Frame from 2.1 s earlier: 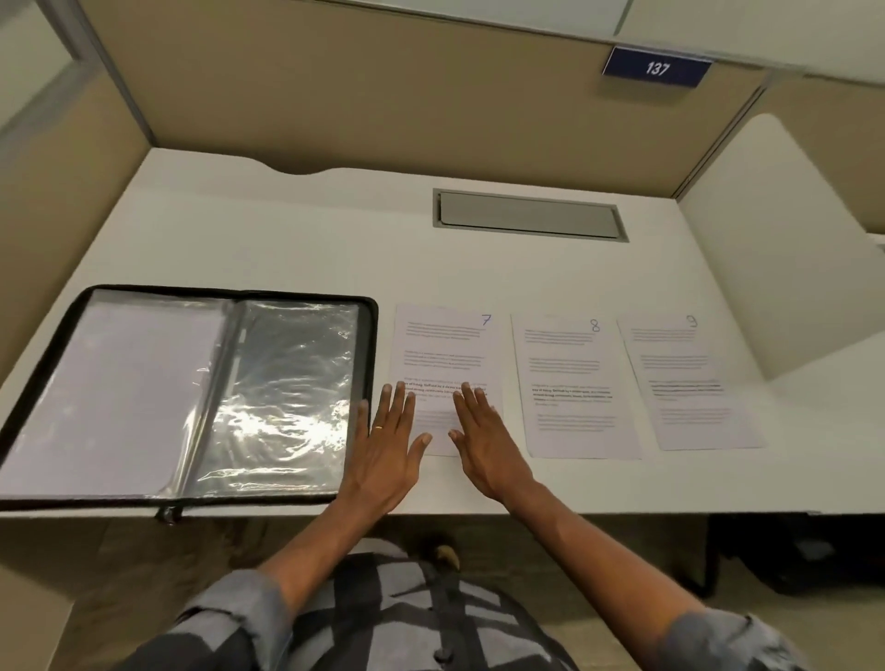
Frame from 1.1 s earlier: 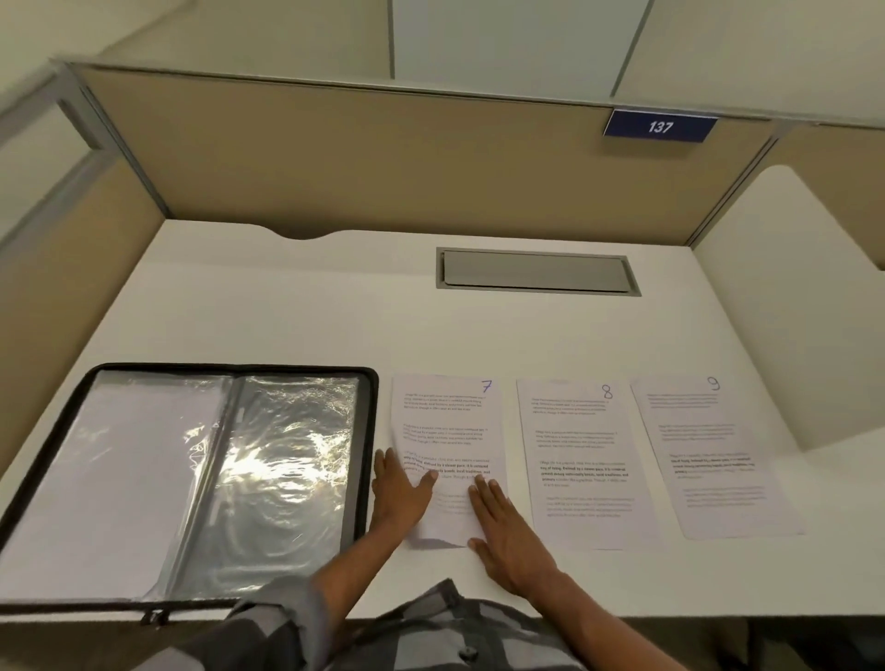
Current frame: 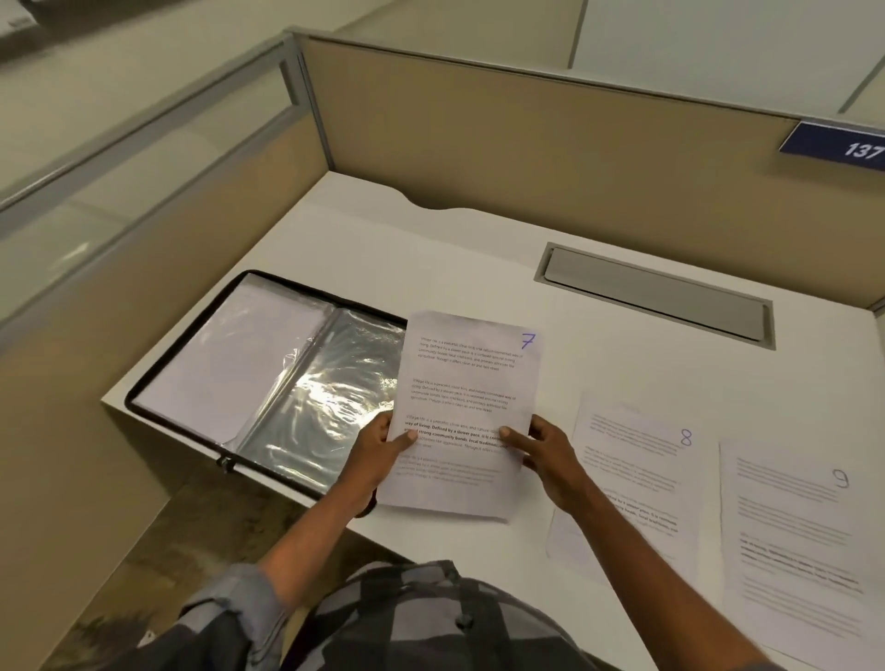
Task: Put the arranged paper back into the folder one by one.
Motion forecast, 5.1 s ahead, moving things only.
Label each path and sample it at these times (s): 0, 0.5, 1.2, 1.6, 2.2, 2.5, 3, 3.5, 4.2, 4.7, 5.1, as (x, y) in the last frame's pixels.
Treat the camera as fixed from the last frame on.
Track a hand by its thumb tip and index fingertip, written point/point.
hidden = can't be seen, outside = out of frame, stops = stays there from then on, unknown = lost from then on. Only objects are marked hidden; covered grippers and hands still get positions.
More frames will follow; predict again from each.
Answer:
printed sheet numbered 7: (460, 414) (405, 383) (441, 270) (428, 253) (421, 232) (415, 236) (406, 235) (406, 237) (415, 255) (420, 263) (417, 266)
clear plastic folder sleeve: (332, 398) (332, 398) (332, 398) (332, 398) (343, 384) stops
left hand: (413, 432)/(407, 417) (348, 393)/(348, 383) (342, 336)/(355, 321) (349, 337)/(350, 334) (352, 328)/(362, 311) (352, 333)/(355, 313) (357, 326)/(361, 312) (360, 315)/(368, 307) (344, 313)/(344, 306) stops
right hand: (500, 430)/(502, 418) (457, 398)/(455, 389) (458, 305)/(469, 300) (442, 293)/(450, 284) (429, 276)/(438, 270) (427, 281)/(434, 273) (425, 277)/(432, 272) (426, 276)/(428, 267) (437, 286)/(438, 277) stops

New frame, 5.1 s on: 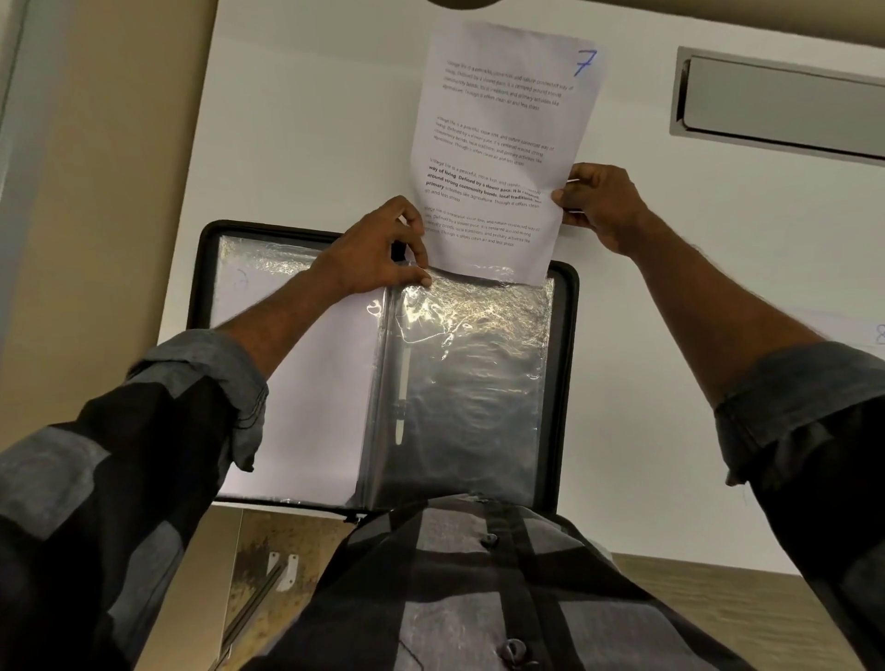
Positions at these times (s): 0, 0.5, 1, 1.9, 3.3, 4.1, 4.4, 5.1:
printed sheet numbered 7: (501, 156) (499, 157) (476, 165) (473, 180) (479, 289) (462, 396) (465, 397) (454, 402)
left hand: (434, 286)/(424, 267) (429, 285)/(422, 262) (429, 284)/(409, 263) (414, 206)/(397, 176) (432, 346)/(427, 296) (459, 427)/(443, 365) (488, 467)/(467, 400) (490, 465)/(495, 424)
right hand: (556, 199)/(548, 182) (558, 200)/(549, 183) (541, 200)/(532, 187) (539, 212)/(529, 199) (500, 207)/(489, 205) (479, 310)/(467, 308) (478, 297)/(472, 288) (564, 419)/(551, 402)

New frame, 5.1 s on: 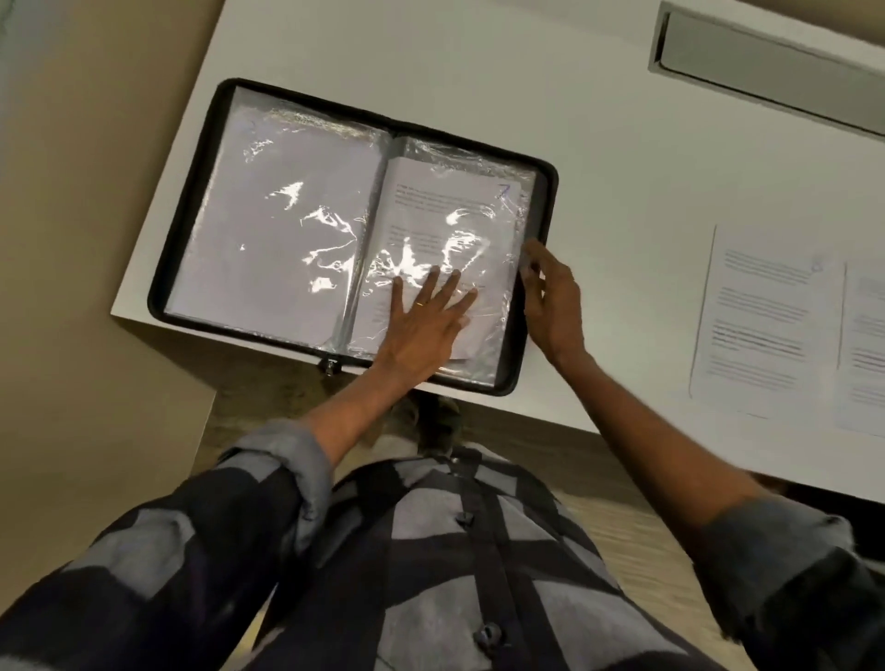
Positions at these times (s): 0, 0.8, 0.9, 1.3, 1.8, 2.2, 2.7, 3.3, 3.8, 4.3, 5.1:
printed sheet numbered 7: (436, 256) (294, 197) (276, 197) (289, 222) (281, 233) stops
printed sheet numbered 8: (763, 321) (763, 321) (763, 321) (763, 321) (763, 321) (763, 321) (763, 321) (763, 321) (763, 321) (760, 343) (769, 330)
clear plastic folder sleeve: (440, 260) (292, 198) (273, 197) (288, 219) (282, 228) stops
left hand: (462, 318)/(471, 287) (239, 286)/(186, 215) (207, 289)/(162, 231) (223, 297)/(206, 257) (261, 304)/(245, 257) (436, 337)/(437, 280) (680, 449)/(679, 383) (795, 429)/(784, 367) (772, 389)/(750, 332) (747, 339)/(712, 309) (764, 346)/(738, 322)
right hand: (534, 269)/(524, 254) (277, 291)/(291, 225) (268, 293)/(279, 229) (273, 310)/(280, 255) (332, 289)/(356, 240) (487, 335)/(527, 293) (697, 454)/(743, 420) (815, 435)/(871, 413) (799, 403)/(838, 373) (811, 411)/(833, 371) (864, 336)/(854, 323)

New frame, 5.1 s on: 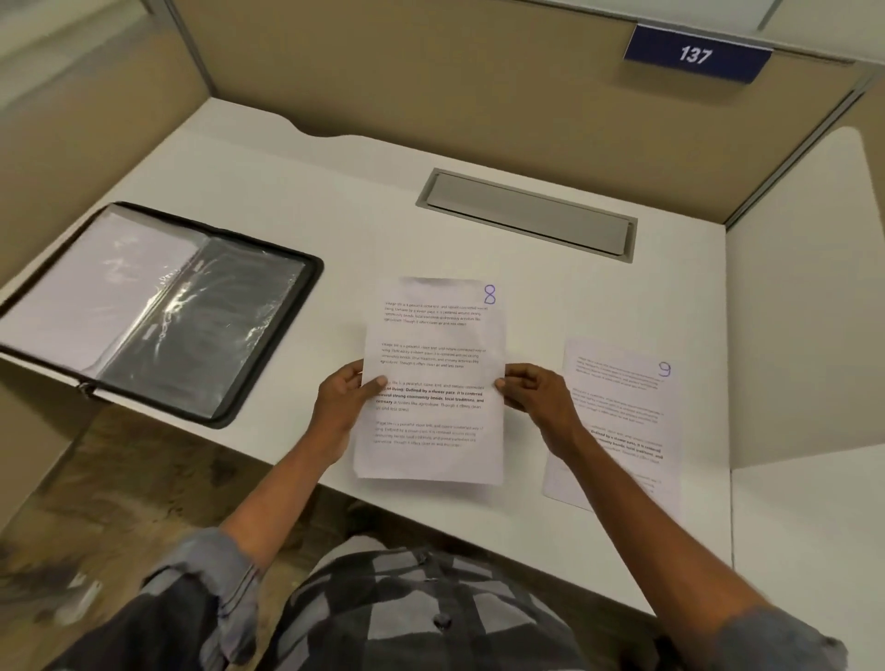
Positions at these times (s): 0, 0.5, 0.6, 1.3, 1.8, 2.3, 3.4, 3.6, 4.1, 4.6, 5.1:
printed sheet numbered 8: (434, 380) (361, 361) (343, 354) (311, 273) (321, 166) (298, 158) (273, 157) (275, 162) (276, 184) (272, 195) (269, 195)
left hand: (386, 381)/(381, 363) (290, 359)/(292, 342) (268, 350)/(272, 334) (206, 295)/(207, 285) (214, 269)/(231, 240) (209, 261)/(225, 254) (211, 254)/(222, 232) (206, 246)/(214, 231) (210, 245)/(218, 236) (211, 240)/(222, 236) (226, 207)/(227, 183)
right hand: (497, 385)/(500, 376) (408, 373)/(414, 362) (386, 368)/(394, 357) (339, 285)/(341, 286) (330, 208)/(329, 204) (302, 198)/(299, 195) (289, 190)/(297, 189) (292, 190)/(301, 191) (295, 204)/(304, 203) (297, 213)/(305, 211) (300, 219)/(307, 219)

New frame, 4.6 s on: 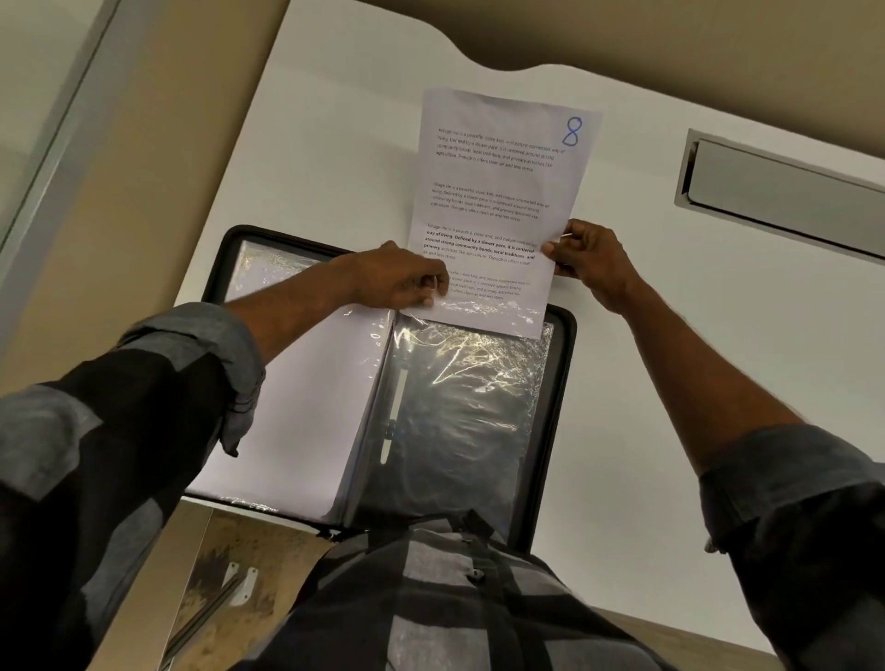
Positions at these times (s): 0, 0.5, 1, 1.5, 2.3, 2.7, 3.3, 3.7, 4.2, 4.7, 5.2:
printed sheet numbered 8: (495, 214) (501, 221) (488, 270) (484, 270) (457, 376) (445, 419) (451, 437) (451, 437) (435, 444) (302, 382) (301, 371)
clear plastic folder sleeve: (459, 422) (459, 416) (459, 416) (459, 416) (452, 413) (451, 408) (462, 413) (456, 406) (440, 412) (308, 367) (304, 362)
left hand: (427, 303)/(438, 293) (437, 245)/(419, 193) (437, 258)/(435, 221) (435, 265)/(435, 224) (430, 398)/(427, 348) (431, 439)/(426, 383) (453, 503)/(442, 436) (476, 514)/(469, 459) (436, 540)/(438, 480) (226, 491)/(202, 417) (213, 472)/(192, 427)
right hand: (546, 250)/(543, 237) (551, 261)/(545, 248) (544, 284)/(537, 271) (512, 192)/(501, 171) (480, 297)/(467, 295) (469, 340)/(460, 338) (469, 295)/(466, 288) (522, 457)/(521, 428) (471, 547)/(469, 505) (228, 580)/(238, 495) (267, 544)/(287, 463)

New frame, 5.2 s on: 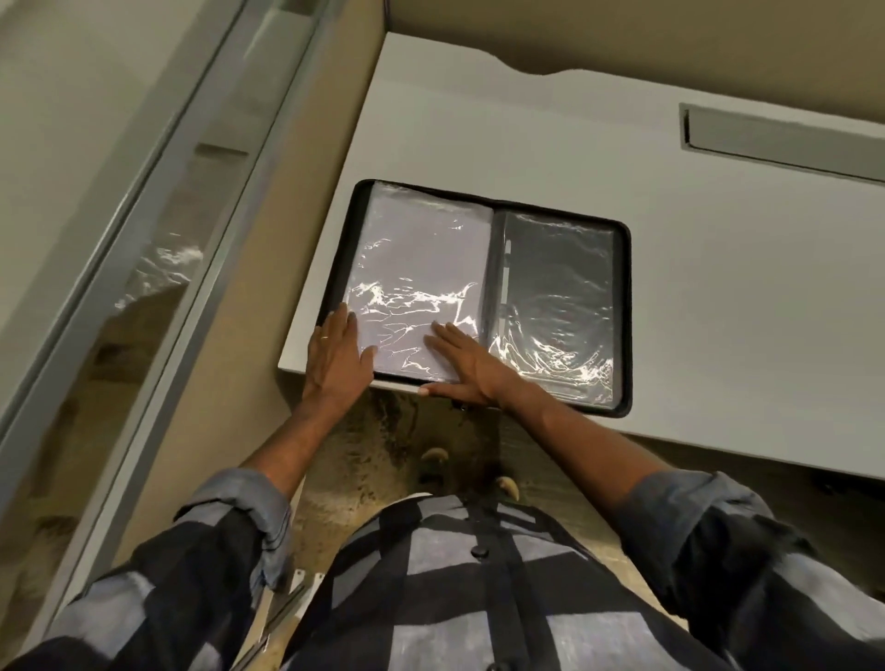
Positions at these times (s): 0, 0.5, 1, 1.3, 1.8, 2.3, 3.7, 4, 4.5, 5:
printed sheet numbered 9: outside outside outside outside outside outside outside outside (878, 381) (751, 358)
left hand: (369, 348)/(349, 316) (482, 341)/(468, 304) (728, 402)/(717, 357) (884, 454)/(879, 403) outside outside outside outside (884, 414)/(861, 395) (741, 399)/(720, 383)
right hand: (427, 390)/(430, 334) (533, 359)/(548, 327) (765, 431)/(778, 399) outside outside outside outside outside outside (861, 391)/(841, 381)

